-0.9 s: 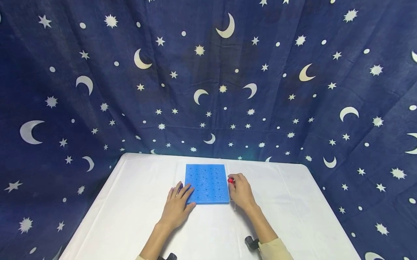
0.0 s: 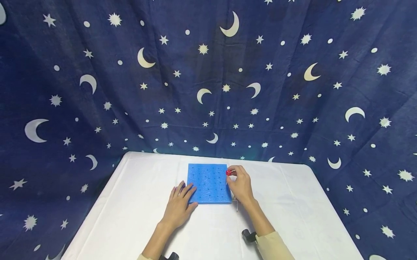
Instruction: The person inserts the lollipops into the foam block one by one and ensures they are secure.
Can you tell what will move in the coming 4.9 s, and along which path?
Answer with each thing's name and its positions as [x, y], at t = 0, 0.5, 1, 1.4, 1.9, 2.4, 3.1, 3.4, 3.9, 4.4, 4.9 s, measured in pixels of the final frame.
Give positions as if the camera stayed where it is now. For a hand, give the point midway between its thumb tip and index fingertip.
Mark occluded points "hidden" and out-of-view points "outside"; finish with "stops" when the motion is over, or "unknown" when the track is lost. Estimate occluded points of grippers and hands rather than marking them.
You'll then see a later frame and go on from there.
red lollipop: [229, 173] [227, 171] [224, 169] [224, 166] [222, 164] [222, 162] stops
right hand: [229, 174] [228, 171] [225, 169] [225, 166] [224, 165] [223, 162] stops

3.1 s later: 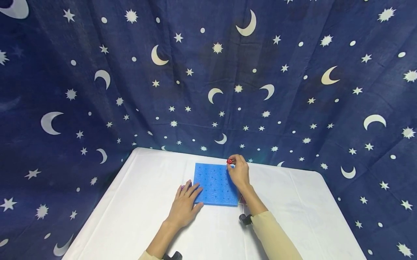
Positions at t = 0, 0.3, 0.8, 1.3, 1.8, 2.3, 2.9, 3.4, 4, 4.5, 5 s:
right hand: [231, 163] [230, 163] [229, 164] [229, 163] [231, 162] [233, 165] [241, 173] [245, 182] [246, 191] stops

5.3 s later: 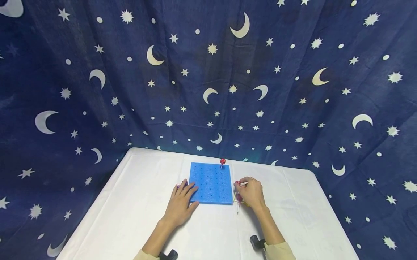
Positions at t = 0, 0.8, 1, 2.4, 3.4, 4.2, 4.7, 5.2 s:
red lollipop: [237, 183] [236, 179] [236, 177] [231, 172] [226, 169] [223, 164] stops
right hand: [239, 185] [237, 181] [237, 179] [231, 172] [227, 169] [223, 165] [222, 164] [220, 162]

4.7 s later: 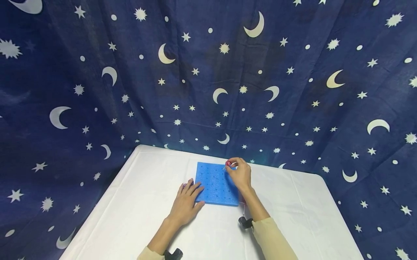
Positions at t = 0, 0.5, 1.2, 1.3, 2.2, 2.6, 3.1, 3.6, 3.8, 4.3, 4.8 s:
right hand: [229, 164] [227, 163] [226, 163] [226, 163] [228, 161] [231, 165] [238, 172] [243, 179] [244, 181] [246, 188] [248, 193]

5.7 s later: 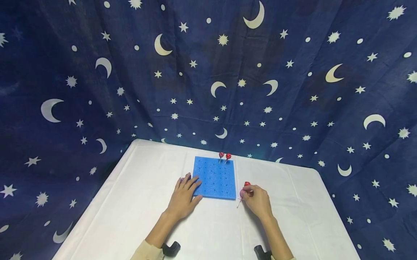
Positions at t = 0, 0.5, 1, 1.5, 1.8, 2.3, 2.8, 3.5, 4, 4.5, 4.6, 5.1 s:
pink-red lollipop: [242, 194] [243, 194] [243, 193] [243, 189] [242, 186] [241, 178] [240, 175] [237, 171] [236, 170] [234, 165] [233, 164] [232, 163]
right hand: [244, 192] [244, 194] [245, 194] [245, 189] [244, 187] [242, 179] [240, 177] [238, 172] [236, 170] [234, 166] [234, 165] [232, 163]

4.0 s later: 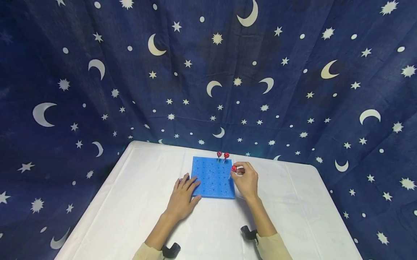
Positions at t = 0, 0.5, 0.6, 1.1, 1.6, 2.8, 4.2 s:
pink-red lollipop: [234, 169] [232, 164] [231, 163] [230, 162] [229, 160] stops
right hand: [235, 169] [232, 165] [232, 163] [230, 162] [230, 161] [227, 160] [234, 163]

